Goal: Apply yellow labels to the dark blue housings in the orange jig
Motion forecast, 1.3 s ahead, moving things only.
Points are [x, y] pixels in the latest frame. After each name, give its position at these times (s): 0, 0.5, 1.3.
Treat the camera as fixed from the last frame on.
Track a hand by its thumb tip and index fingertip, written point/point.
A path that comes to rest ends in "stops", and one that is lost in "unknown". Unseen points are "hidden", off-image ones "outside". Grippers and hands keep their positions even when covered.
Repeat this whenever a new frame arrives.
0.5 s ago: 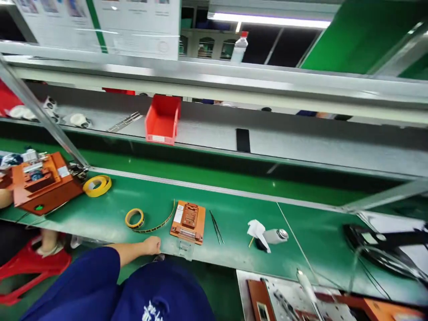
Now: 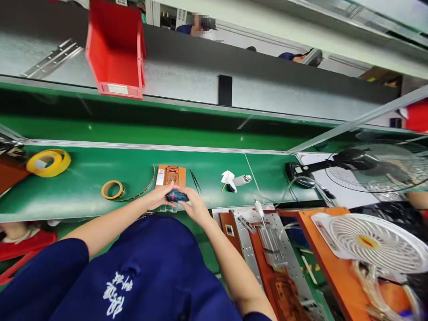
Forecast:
dark blue plastic housing: [177, 195] [158, 182] [110, 148]
left hand: [176, 186]/[180, 192] [153, 183]/[159, 184] [118, 146]/[115, 147]
right hand: [183, 204]/[181, 194] [157, 185]/[158, 176] [160, 191]/[164, 185]

